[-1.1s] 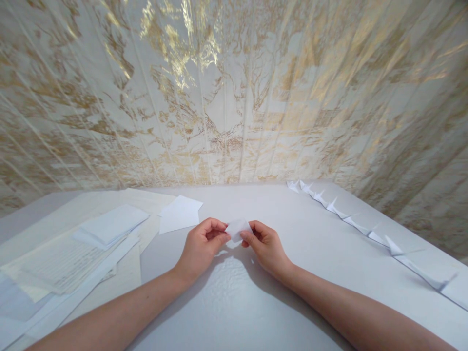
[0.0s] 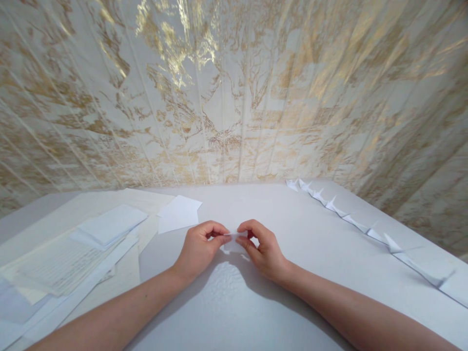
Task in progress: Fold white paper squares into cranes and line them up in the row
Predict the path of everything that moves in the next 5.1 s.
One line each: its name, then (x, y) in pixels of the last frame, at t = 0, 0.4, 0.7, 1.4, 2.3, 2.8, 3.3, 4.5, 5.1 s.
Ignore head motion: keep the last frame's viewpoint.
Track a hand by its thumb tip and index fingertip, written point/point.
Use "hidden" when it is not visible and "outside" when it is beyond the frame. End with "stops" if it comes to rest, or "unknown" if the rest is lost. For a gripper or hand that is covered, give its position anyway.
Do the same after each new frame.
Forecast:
partly folded white origami paper: (233, 237) (234, 245) (237, 242) (236, 255) (236, 252) (233, 245) (229, 239) (232, 246) (236, 251)
left hand: (230, 236)/(229, 236) (232, 238)/(227, 226) (236, 237)/(230, 243) (236, 244)/(232, 249) (232, 240)/(222, 250) (239, 245)/(233, 248) (230, 236)/(223, 239) (220, 247)/(223, 254) (231, 263)/(234, 250)
right hand: (239, 238)/(238, 236) (240, 238)/(241, 245) (241, 233)/(245, 233) (236, 241)/(238, 250) (236, 240)/(244, 248) (233, 239)/(240, 244) (236, 234)/(241, 247) (237, 253)/(231, 244) (249, 244)/(244, 252)

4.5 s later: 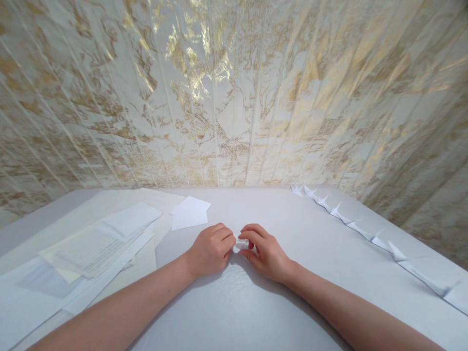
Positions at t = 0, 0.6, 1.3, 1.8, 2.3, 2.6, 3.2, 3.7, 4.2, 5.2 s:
partly folded white origami paper: (240, 245) (243, 249) (244, 253) (243, 259) stops
left hand: (229, 245)/(231, 252) (239, 260)/(242, 249) (233, 256)/(233, 265) (233, 263)/(235, 272) (237, 258)/(233, 266) (233, 263)/(234, 267) (235, 257)/(232, 266) stops
right hand: (245, 251)/(239, 242) (256, 244)/(251, 251) (256, 269)/(249, 256) (252, 266)/(251, 271) (251, 264)/(251, 268) (252, 266)/(251, 271) (248, 262)/(252, 270) (249, 262)/(252, 268) (259, 263)/(252, 261) (246, 264)/(252, 264)

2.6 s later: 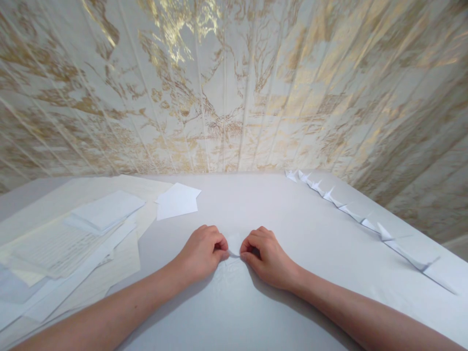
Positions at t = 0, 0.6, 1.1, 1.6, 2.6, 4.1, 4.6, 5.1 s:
partly folded white origami paper: (234, 248) (234, 247) (234, 248) (235, 249) (234, 246) (233, 247) (237, 233) (237, 231)
left hand: (224, 252)/(225, 255) (227, 245)/(224, 254) (225, 246)/(224, 254) (225, 246)/(224, 254) (227, 244)/(224, 253) (222, 249)/(224, 234) (228, 241)/(228, 242) (227, 239)/(227, 240)
right hand: (244, 254)/(243, 258) (241, 249)/(244, 257) (241, 250)/(245, 256) (252, 250)/(244, 248) (238, 251)/(244, 251) (243, 243)/(238, 240) (244, 238)/(246, 226) (238, 243)/(246, 234)

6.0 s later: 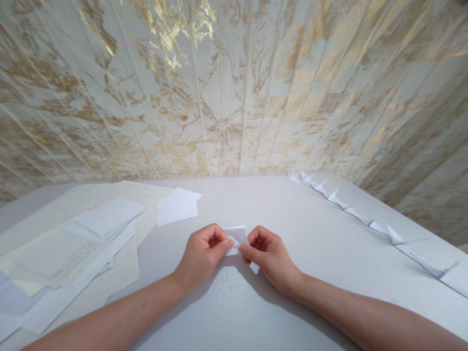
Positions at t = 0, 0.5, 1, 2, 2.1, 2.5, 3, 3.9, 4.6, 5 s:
partly folded white origami paper: (235, 240) (236, 240) (237, 239) (225, 247) (222, 249) (232, 256) (233, 238) (237, 241) (231, 258) (228, 259)
left hand: (233, 240)/(225, 248) (233, 240)/(220, 237) (233, 242)/(222, 227) (226, 234)/(231, 231) (226, 234)/(233, 234) (235, 248)/(231, 223) (231, 242)/(223, 218) (234, 251)/(230, 223) (223, 254)/(227, 259) (218, 272)/(227, 271)
right hand: (238, 247)/(250, 248) (239, 247)/(250, 242) (242, 246)/(252, 239) (244, 241)/(243, 229) (242, 247)/(239, 233) (247, 253)/(233, 256) (240, 247)/(238, 251) (244, 242)/(248, 247) (232, 278)/(231, 264) (237, 264)/(235, 271)

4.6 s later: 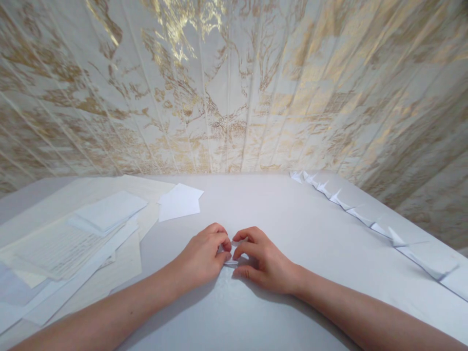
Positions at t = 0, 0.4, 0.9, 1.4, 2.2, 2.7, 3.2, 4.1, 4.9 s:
left hand: (225, 251)/(229, 256) (220, 269)/(228, 268) (222, 266)/(223, 268) (223, 256)/(223, 267) (225, 255)/(223, 264) (224, 256)/(222, 263) (223, 256)/(220, 264) (228, 257)/(222, 257) (220, 261)/(219, 250)
right hand: (234, 275)/(233, 262) (239, 261)/(237, 268) (238, 259)/(237, 263) (238, 255)/(238, 260) (237, 251)/(239, 259) (241, 251)/(241, 255) (241, 245)/(240, 250) (233, 252)/(237, 250) (231, 263)/(229, 242)

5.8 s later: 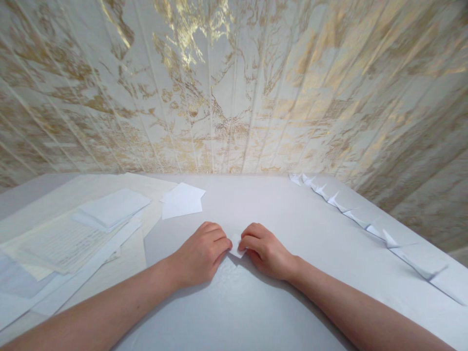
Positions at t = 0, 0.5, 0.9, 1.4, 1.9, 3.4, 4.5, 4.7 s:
left hand: (226, 248)/(231, 254) (226, 250)/(232, 259) (232, 262)/(232, 261) (235, 258)/(233, 260) (237, 250)/(233, 257) stops
right hand: (249, 246)/(241, 255) (249, 253)/(243, 260) (247, 261)/(245, 266) (249, 251)/(247, 259) (249, 247)/(249, 255) (247, 249)/(249, 244) (250, 249)/(252, 255) (250, 249)/(252, 255)

